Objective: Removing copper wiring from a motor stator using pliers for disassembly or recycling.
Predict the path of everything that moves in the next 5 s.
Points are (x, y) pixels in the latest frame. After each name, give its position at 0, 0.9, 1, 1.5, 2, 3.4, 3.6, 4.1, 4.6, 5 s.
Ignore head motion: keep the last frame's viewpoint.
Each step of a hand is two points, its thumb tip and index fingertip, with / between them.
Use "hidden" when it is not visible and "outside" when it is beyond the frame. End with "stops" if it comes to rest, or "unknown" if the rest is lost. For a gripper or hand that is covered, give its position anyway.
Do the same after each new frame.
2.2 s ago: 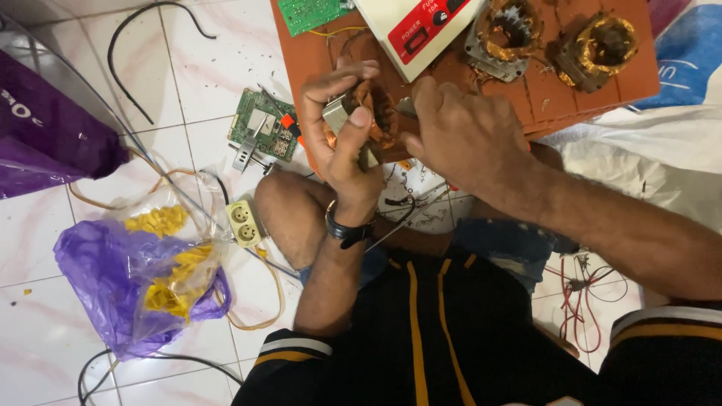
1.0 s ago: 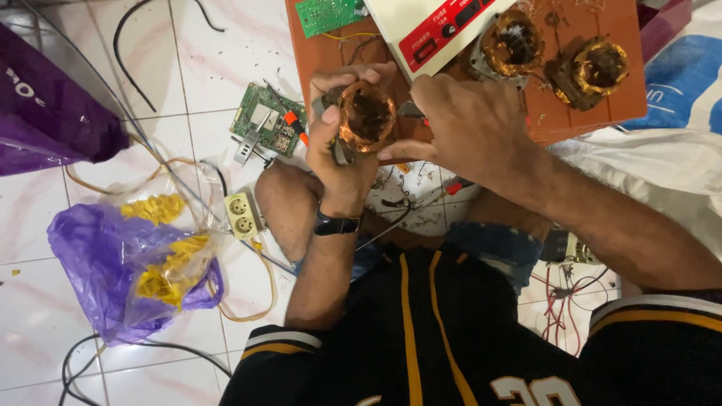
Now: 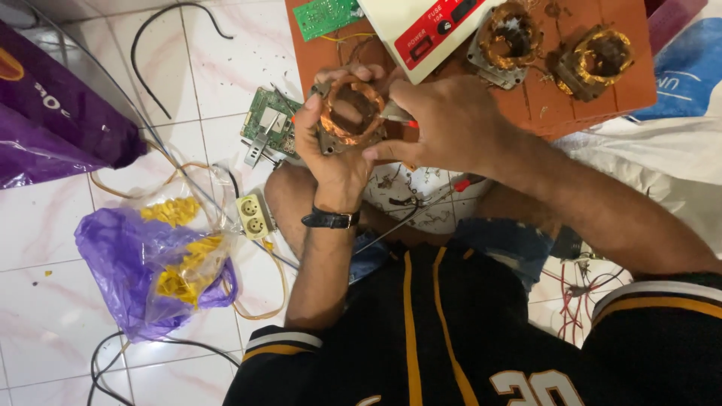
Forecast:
copper-wound motor stator: (349, 113) (367, 119) (366, 119) (365, 121) (369, 120) (363, 109) (356, 106) (357, 108) (363, 118) (376, 125)
red-handled pliers: (411, 122) (444, 125) (444, 124) (449, 132) (443, 129) (449, 129) (444, 120) (437, 116) (435, 117) (442, 112)
left hand: (314, 103)/(341, 77) (357, 120)/(361, 87) (354, 120)/(359, 87) (350, 120)/(356, 89) (354, 119)/(360, 88) (326, 93)/(354, 74) (320, 86)/(351, 69) (319, 90)/(354, 71) (336, 111)/(356, 81) (368, 124)/(372, 90)
right hand: (368, 158)/(406, 107) (413, 131)/(413, 129) (411, 128)/(409, 125) (404, 124)/(410, 123) (408, 123)/(415, 119) (407, 126)/(407, 122) (404, 123)/(403, 117) (397, 124)/(405, 124) (403, 127)/(410, 127) (414, 104)/(421, 102)

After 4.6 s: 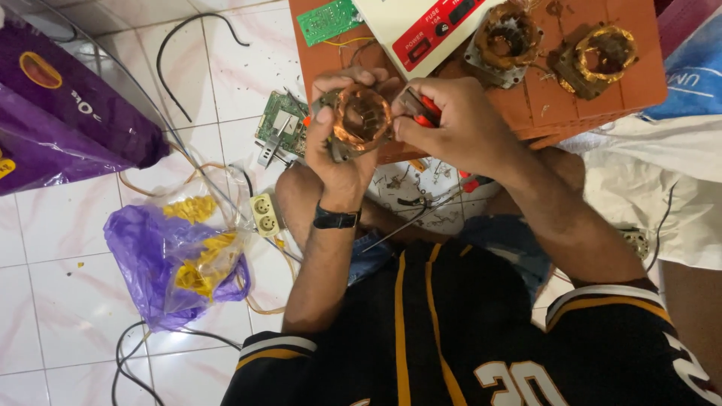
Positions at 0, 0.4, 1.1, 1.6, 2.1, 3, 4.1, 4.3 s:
copper-wound motor stator: (355, 120) (368, 127) (353, 126) (358, 140) (356, 143) (357, 145) (353, 139) (354, 137)
red-handled pliers: (429, 118) (437, 112) (431, 125) (417, 139) (414, 152) (410, 153) (404, 148) (406, 147)
left hand: (328, 113)/(348, 84) (359, 125)/(364, 92) (321, 110)/(350, 92) (320, 130)/(358, 109) (319, 130)/(345, 117) (319, 134)/(349, 115) (315, 129)/(343, 109) (315, 127)/(347, 107)
right hand: (397, 128)/(404, 128) (409, 105)/(416, 103) (391, 175)/(414, 110) (369, 182)/(414, 136) (368, 183)/(404, 144) (370, 186)/(416, 142) (366, 176)/(412, 158) (371, 172)/(405, 160)

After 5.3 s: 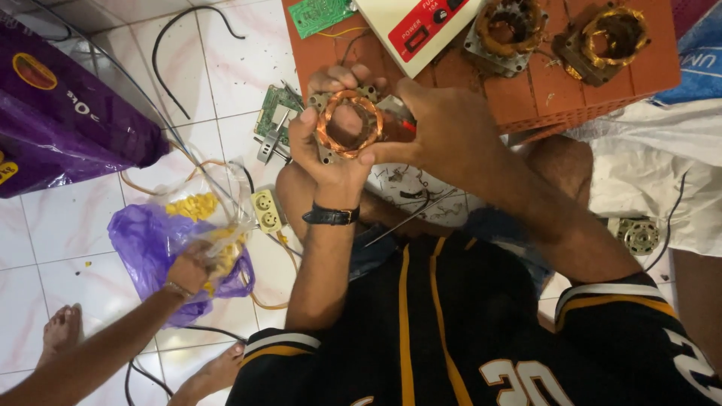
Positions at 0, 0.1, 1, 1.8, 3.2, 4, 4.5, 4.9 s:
copper-wound motor stator: (347, 123) (349, 122) (351, 118) (366, 118) (348, 118) (354, 94) (363, 90) (371, 90)
red-handled pliers: (404, 126) (405, 126) (413, 116) (412, 113) (424, 110) (428, 99) (422, 103) (438, 101)
left hand: (309, 114)/(337, 91) (311, 114)/(337, 90) (312, 106)/(340, 87) (364, 104)/(368, 83) (322, 92)/(347, 86) (347, 87)/(341, 49) (360, 102)/(370, 49) (385, 108)/(373, 57)
right hand: (363, 169)/(404, 104) (363, 168)/(411, 104) (374, 162)/(418, 103) (405, 112)/(421, 103) (381, 111)/(391, 104) (398, 112)/(402, 75) (382, 129)/(391, 91) (401, 150)/(421, 73)

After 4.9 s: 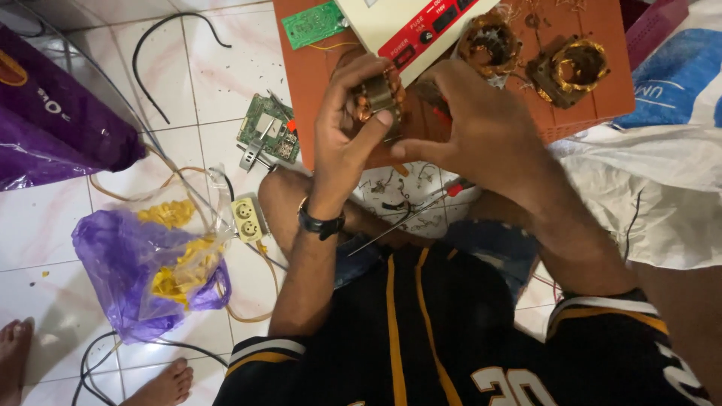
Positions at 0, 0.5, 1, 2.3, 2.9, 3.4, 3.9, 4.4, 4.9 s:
copper-wound motor stator: (378, 99) (381, 106) (386, 113) (391, 113) (380, 100) (384, 98) (385, 96) (378, 95) (386, 92)
red-handled pliers: (440, 113) (419, 96) (489, 80) (433, 110) (429, 105) (454, 96) (452, 120) (435, 123) (441, 129)
left hand: (390, 117)/(383, 68) (392, 120)/(379, 67) (392, 119)/(392, 84) (400, 121)/(402, 87) (382, 98)/(389, 70) (389, 101)/(390, 71) (392, 105)/(380, 54) (407, 110)/(384, 58) (395, 102)/(391, 55)
right hand: (403, 158)/(425, 86) (400, 155)/(439, 81) (407, 139)/(435, 72) (414, 144)/(442, 101) (405, 131)/(456, 100) (408, 119)/(426, 95) (415, 112)/(416, 108) (390, 111)/(405, 116) (401, 123)/(412, 129)

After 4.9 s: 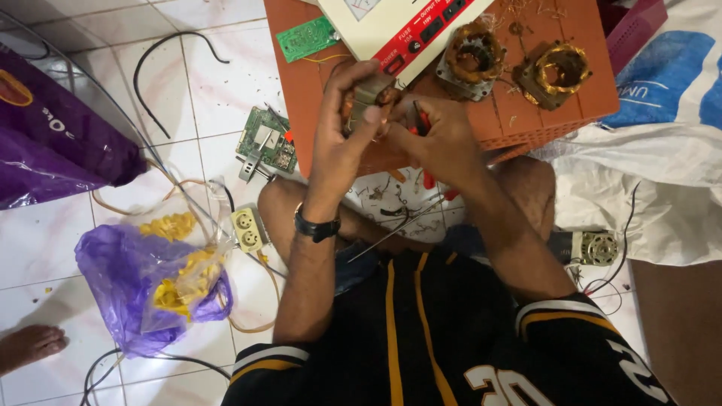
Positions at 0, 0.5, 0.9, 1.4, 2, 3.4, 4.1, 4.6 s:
copper-wound motor stator: (370, 103) (377, 109) (378, 113) (380, 113) (376, 116) stops
red-handled pliers: (425, 135) (442, 128) (423, 122) (445, 94) (392, 107) (395, 116) (384, 127) (394, 141)
left hand: (380, 112)/(373, 68) (362, 105)/(377, 78) (360, 107)/(377, 81) (360, 107)/(380, 83) (359, 108)/(380, 88) (362, 114)/(380, 92) (364, 120)/(386, 107) (359, 115)/(382, 97)
right hand: (387, 131)/(397, 137) (417, 140)/(420, 135) (385, 161)/(428, 115) (392, 143)/(427, 99) (394, 135)/(429, 101) (400, 144)/(449, 149) (384, 153)/(437, 161) (387, 168)/(427, 166)

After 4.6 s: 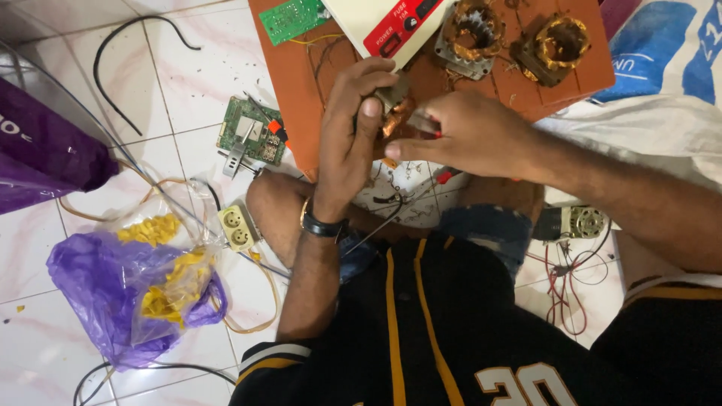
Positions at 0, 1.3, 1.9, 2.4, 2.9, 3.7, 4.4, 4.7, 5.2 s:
copper-wound motor stator: (393, 105) (395, 104) (398, 100) (402, 92) (396, 90) (389, 96) (406, 90) stops
red-handled pliers: (432, 127) (421, 170) (419, 167) (418, 165) stops
left hand: (376, 101)/(396, 80) (420, 114)/(403, 77) (423, 110)/(406, 74) (425, 103)/(413, 69) (420, 97)/(406, 66) (417, 103)/(400, 70) (425, 109)/(406, 53) (426, 109)/(410, 54) (418, 97)/(404, 58)
right hand: (399, 156)/(440, 152) (411, 173)/(410, 170) (404, 152)/(410, 145) (411, 112)/(402, 87) (408, 139)/(415, 109) (409, 147)/(422, 122) (402, 149)/(411, 124) (403, 154)/(409, 130) (423, 171)/(417, 161)

